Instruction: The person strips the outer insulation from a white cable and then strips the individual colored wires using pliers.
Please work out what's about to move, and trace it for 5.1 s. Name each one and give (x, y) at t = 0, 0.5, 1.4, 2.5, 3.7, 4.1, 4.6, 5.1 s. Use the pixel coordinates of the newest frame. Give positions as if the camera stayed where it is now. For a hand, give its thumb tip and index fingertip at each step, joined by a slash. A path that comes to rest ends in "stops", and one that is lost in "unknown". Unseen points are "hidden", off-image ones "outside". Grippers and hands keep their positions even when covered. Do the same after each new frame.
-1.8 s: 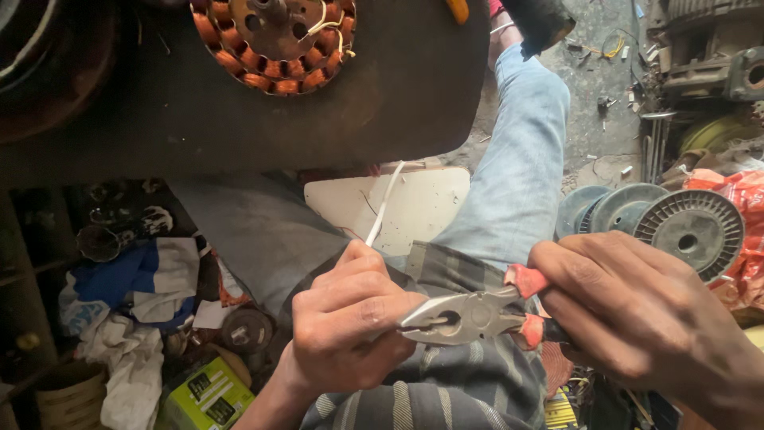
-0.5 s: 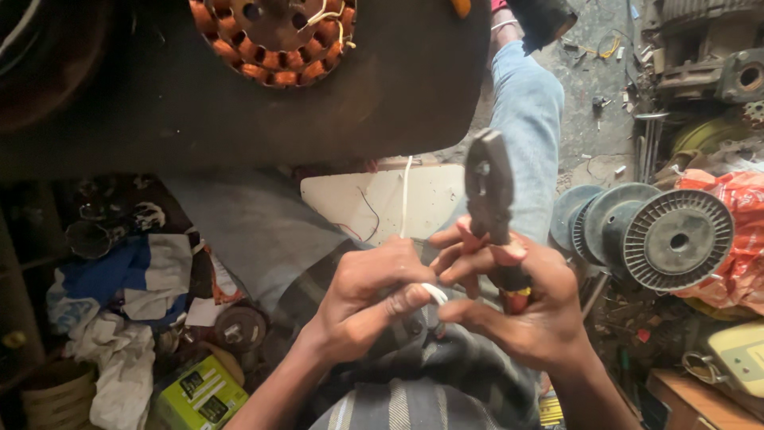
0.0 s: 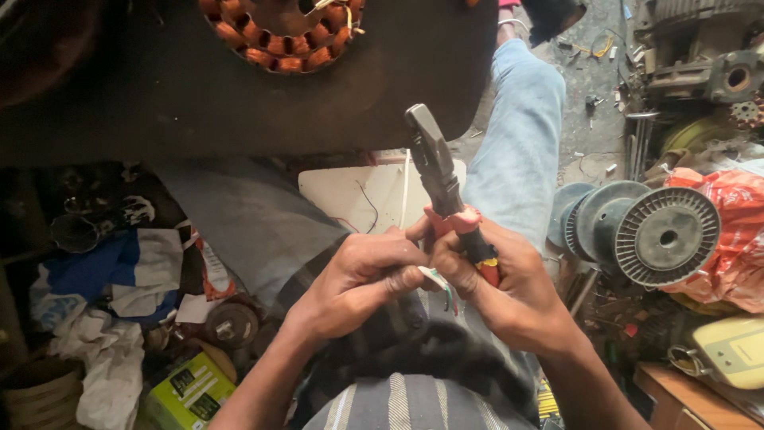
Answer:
red-handled pliers: (446, 195) (486, 193) (458, 192) (452, 188) (490, 206) (486, 185) (558, 213) (505, 251)
white cable: (403, 217) (414, 225) (415, 232) (422, 235) (418, 233) (440, 290) (439, 215) (436, 205)
left hand: (419, 279)/(431, 279) (449, 301)/(425, 262) (413, 279)/(440, 298) (422, 273)/(435, 299) (440, 284)/(450, 280) (460, 369)/(461, 374) (447, 273)/(456, 281) (441, 253)/(462, 254)
right hand: (441, 264)/(437, 255) (445, 243)/(456, 198) (445, 259)/(434, 257) (452, 248)/(438, 260) (439, 250)/(452, 241) (457, 213)/(463, 203) (521, 246)/(522, 246) (495, 293)/(501, 262)

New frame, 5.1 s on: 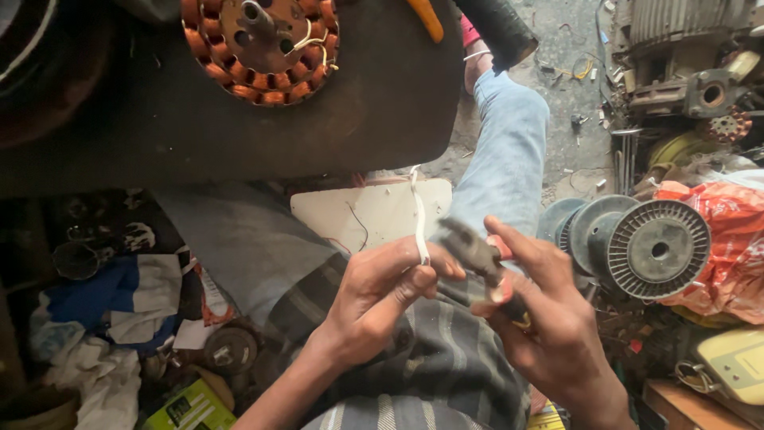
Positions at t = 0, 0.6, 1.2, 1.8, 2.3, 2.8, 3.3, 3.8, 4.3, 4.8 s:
red-handled pliers: (489, 269) (463, 281) (451, 285) (443, 287) (457, 297) (465, 296) (484, 291) (449, 233) (466, 246) (452, 267)
white cable: (420, 227) (403, 224) (402, 223) (385, 221) (386, 226) (401, 228) (412, 251) (396, 223) (391, 221) (400, 216)
left hand: (427, 273)/(448, 274) (417, 270)/(433, 260) (410, 269)/(434, 247) (404, 265)/(421, 243) (416, 275)/(431, 263) (395, 304)/(410, 299) (416, 308)/(431, 312) (406, 262)/(439, 249) (405, 252)/(416, 258) (414, 263)/(417, 260)
right hand: (482, 310)/(486, 280) (516, 319)/(481, 255) (501, 343)/(474, 276) (492, 324)/(474, 287) (502, 347)/(495, 305) (530, 350)/(488, 304) (485, 333)/(473, 312) (417, 276)/(421, 269) (448, 282)/(445, 267) (504, 314)/(478, 258)

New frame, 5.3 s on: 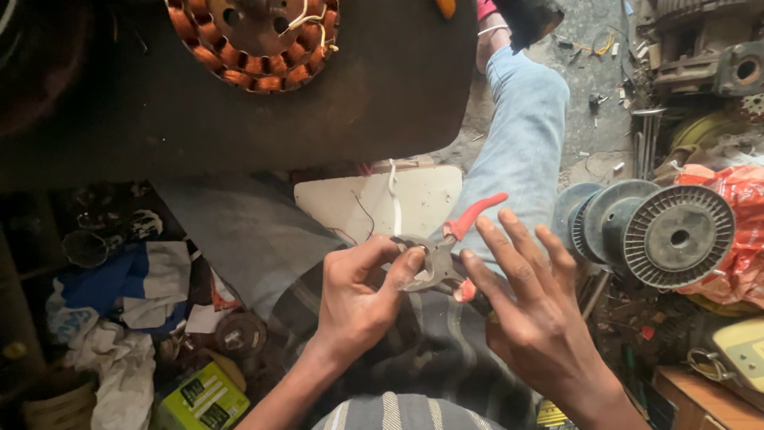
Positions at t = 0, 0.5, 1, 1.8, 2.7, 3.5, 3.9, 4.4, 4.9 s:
red-handled pliers: (443, 263) (460, 253) (507, 231) (455, 265) (443, 267) (442, 261) (441, 257) (438, 248) (448, 261)
white cable: (396, 210) (406, 213) (405, 208) (390, 208) (383, 210) (378, 202) (377, 205) (369, 197) (368, 210)
left hand: (420, 253)/(411, 263) (415, 249)/(428, 249) (416, 245)/(429, 247) (400, 246)/(418, 240) (402, 244)/(421, 225) (399, 238)/(414, 222) (395, 242)/(411, 224) (387, 243)/(409, 220) (399, 266)/(409, 246)
right hand: (500, 310)/(471, 253) (468, 323)/(456, 306) (514, 270)/(495, 247) (493, 304)/(474, 259) (496, 312)/(472, 267) (497, 301)/(473, 258) (501, 299)/(475, 249) (494, 298)/(473, 244) (512, 307)/(490, 265)

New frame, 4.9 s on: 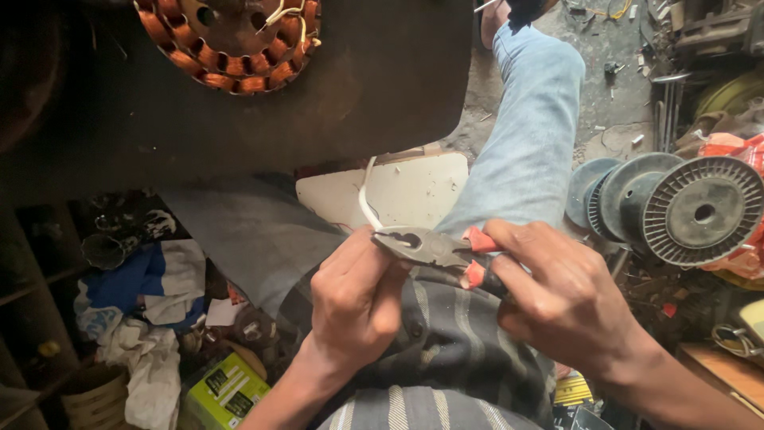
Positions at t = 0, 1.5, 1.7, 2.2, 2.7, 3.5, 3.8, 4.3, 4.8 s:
red-handled pliers: (451, 252) (453, 274) (461, 280) (499, 249) (461, 216) (474, 191) (546, 192) (545, 219) (483, 240)
white cable: (364, 203) (406, 225) (401, 224) (443, 255) (433, 273) (440, 222) (417, 205) (410, 185) (429, 169)
left hand: (399, 259)/(408, 239) (399, 314)/(420, 292) (404, 315)/(419, 302) (423, 340)/(442, 332) (417, 331)/(447, 329) (441, 268)/(459, 288) (425, 245)/(437, 270) (418, 218)/(437, 242) (432, 198)/(463, 208)
right hand: (520, 297)/(495, 255) (516, 289)/(478, 255) (515, 294)/(482, 263) (507, 315)/(493, 306) (449, 260)/(429, 251) (478, 222)/(478, 208) (550, 240)/(505, 255) (589, 279)/(553, 233) (526, 294)/(464, 292)

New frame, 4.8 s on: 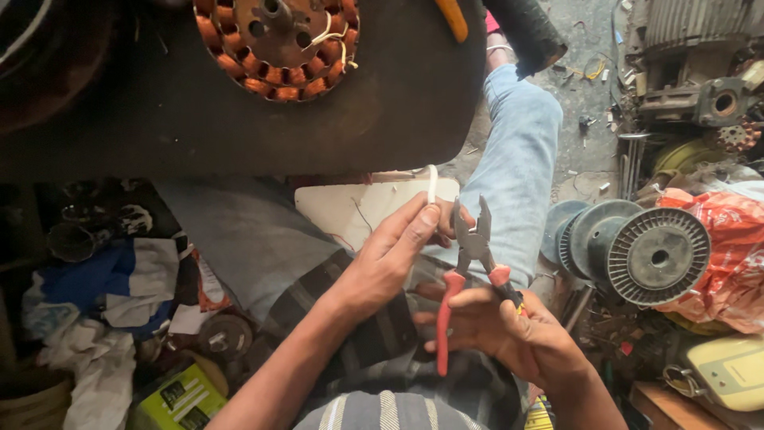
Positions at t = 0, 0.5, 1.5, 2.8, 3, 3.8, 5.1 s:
red-handled pliers: (475, 256) (485, 250) (472, 249) (479, 264) (475, 274) (473, 266) (471, 272)
white cable: (432, 186) (429, 192) (426, 193) (406, 208) (394, 214) (405, 208) (418, 210)
left hand: (434, 212)/(459, 224) (435, 215)/(439, 232) (441, 232)/(454, 225) (413, 260)/(440, 246) (393, 274)/(419, 263) (434, 252)/(427, 263) (422, 262)/(417, 273)
right hand: (512, 307)/(454, 303) (481, 297)/(472, 267) (490, 301)/(492, 248) (483, 309)/(489, 283) (483, 322)/(477, 294) (479, 313)/(480, 284) (479, 316)/(483, 294)

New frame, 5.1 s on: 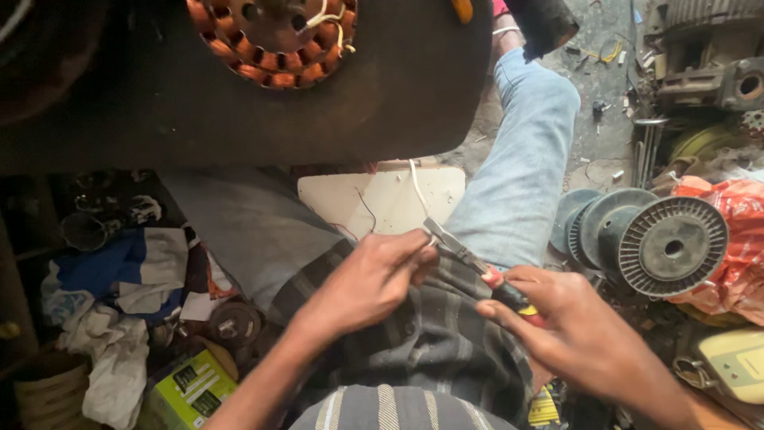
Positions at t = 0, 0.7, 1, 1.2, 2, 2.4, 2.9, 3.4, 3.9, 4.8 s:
red-handled pliers: (475, 264) (490, 306) (462, 278) (459, 267) (472, 285) (467, 290) (444, 272) (469, 272) (497, 218) (481, 230)
white cable: (420, 201) (426, 240) (426, 222) (424, 217) (419, 229) (414, 228) (408, 211) (421, 229) (396, 202) (412, 190)
left hand: (424, 255)/(419, 265) (404, 302)/(414, 312) (415, 279)/(423, 291) (411, 291)/(427, 287) (394, 299)/(429, 294) (397, 303)/(429, 303) (413, 272)/(416, 268) (412, 276)/(424, 291) (388, 199)/(416, 224) (413, 210)/(419, 219)
right hand: (483, 310)/(488, 286) (529, 339)/(517, 374) (484, 320)/(476, 276) (499, 298)/(476, 255) (517, 323)/(511, 351) (530, 317)/(502, 359) (446, 317)/(450, 313) (523, 288)/(478, 325) (486, 254)/(470, 230) (494, 294)/(463, 276)

